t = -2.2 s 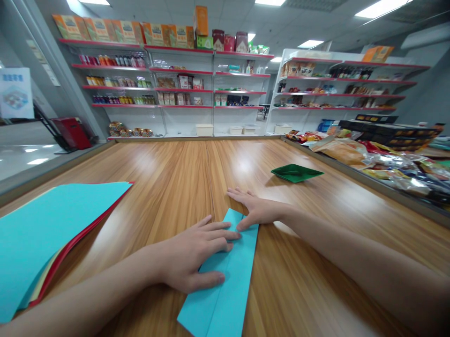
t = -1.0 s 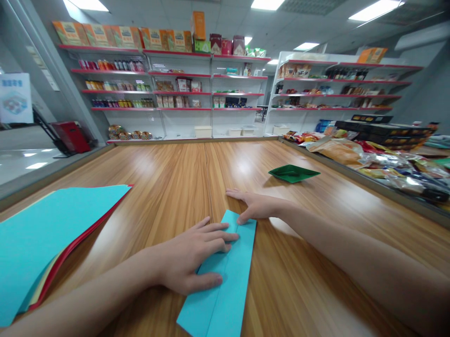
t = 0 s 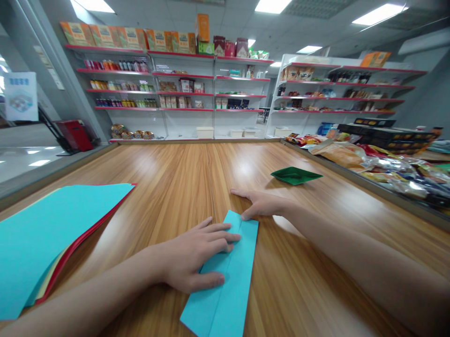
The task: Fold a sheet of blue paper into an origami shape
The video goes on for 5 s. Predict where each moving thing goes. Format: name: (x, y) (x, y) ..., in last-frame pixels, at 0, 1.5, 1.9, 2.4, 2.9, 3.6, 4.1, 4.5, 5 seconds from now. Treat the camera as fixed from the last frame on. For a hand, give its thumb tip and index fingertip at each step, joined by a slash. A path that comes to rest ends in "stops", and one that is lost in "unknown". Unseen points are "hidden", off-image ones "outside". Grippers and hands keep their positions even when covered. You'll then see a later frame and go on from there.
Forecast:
folded blue origami paper: (226, 272) (218, 247) (217, 248) (214, 251) (221, 269) (230, 257) (223, 254) stops
left hand: (223, 289)/(236, 262) (222, 243)/(211, 221) (218, 237)/(211, 220) (208, 219)/(208, 224) (210, 225)/(206, 235) (220, 229)/(211, 238) (216, 228)/(205, 239) (214, 222)/(204, 234) (210, 216)/(198, 234)
right hand: (243, 220)/(233, 190) (227, 223)/(220, 218) (226, 223)/(220, 223) (217, 247)/(214, 236) (216, 241)/(221, 240) (218, 215)/(228, 228) (222, 214)/(235, 231) (224, 214)/(236, 229) (224, 212)/(237, 226)

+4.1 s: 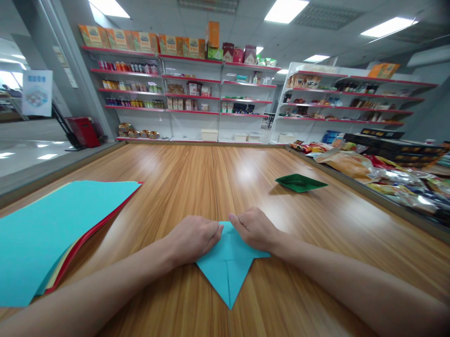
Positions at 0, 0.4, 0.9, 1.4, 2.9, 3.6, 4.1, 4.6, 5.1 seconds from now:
folded blue origami paper: (229, 256) (229, 255) (230, 256) (230, 259) (237, 271) (244, 257) (251, 263) (247, 258) (233, 251)
left hand: (223, 230)/(212, 241) (221, 225)/(211, 236) (217, 218)/(205, 235) (219, 219)/(206, 237) (222, 225)/(212, 243) (219, 224)/(216, 233) (226, 227)/(226, 236) (219, 220)/(219, 229) (220, 226)/(220, 232)

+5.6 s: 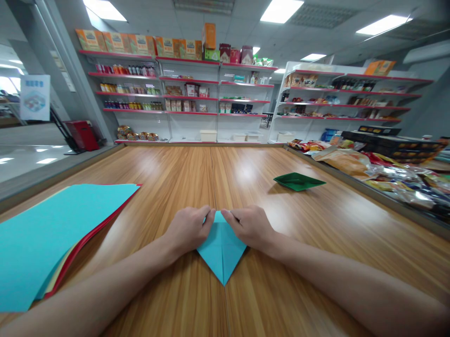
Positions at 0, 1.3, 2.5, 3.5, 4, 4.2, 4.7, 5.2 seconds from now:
folded blue origami paper: (222, 241) (217, 189) (220, 194) (223, 245) (220, 251) (218, 255) (217, 262) (220, 272)
left hand: (214, 213)/(206, 223) (206, 210)/(198, 184) (208, 211)/(208, 198) (207, 214)/(208, 204) (214, 231)/(222, 224) (213, 235)/(221, 228) (214, 241)/(221, 236) (218, 251)/(227, 226)
right hand: (224, 212)/(235, 226) (226, 215)/(233, 218) (232, 211)/(236, 217) (224, 244)/(225, 252) (223, 235)/(222, 246) (221, 237)/(222, 247) (221, 238)/(229, 249) (225, 243)/(241, 249)

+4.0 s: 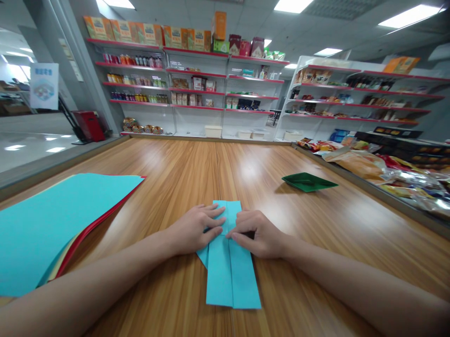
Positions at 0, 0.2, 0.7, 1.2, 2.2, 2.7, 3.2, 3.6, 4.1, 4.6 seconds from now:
folded blue origami paper: (229, 253) (226, 257) (225, 265) (228, 276) stops
left hand: (222, 231)/(231, 223) (221, 234)/(230, 227) (222, 241)/(230, 236) (226, 252)/(237, 226) stops
right hand: (233, 236)/(231, 248) (230, 238)/(231, 249) (231, 240)/(239, 252) (236, 246)/(252, 253) (240, 218)/(255, 228) (239, 252)/(240, 251) (240, 248)/(245, 252) (240, 247)/(244, 251) (240, 231)/(250, 236) (241, 225)/(246, 230)

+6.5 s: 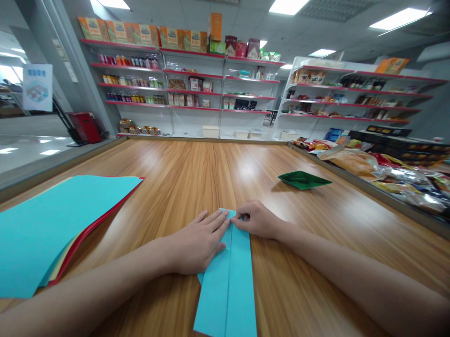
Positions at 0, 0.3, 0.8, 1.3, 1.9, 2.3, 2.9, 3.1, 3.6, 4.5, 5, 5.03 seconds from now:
right hand: (235, 220)/(240, 225) (236, 211)/(243, 219) (239, 229)/(234, 232) (241, 253)/(235, 257) (240, 254)/(243, 261) (239, 254)/(250, 260) (238, 256)/(242, 263) (241, 262)/(250, 268) (243, 282)/(254, 281) (247, 310)/(256, 304) outside/(250, 336) outside/(252, 334)

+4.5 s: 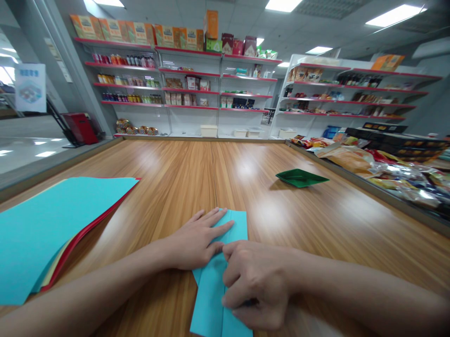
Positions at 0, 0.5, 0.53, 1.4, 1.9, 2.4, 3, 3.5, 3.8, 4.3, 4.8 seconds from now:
right hand: (243, 312)/(253, 306) outside outside outside outside outside outside outside (239, 329)/(227, 326) (240, 294)/(228, 294) (239, 268)/(230, 273)

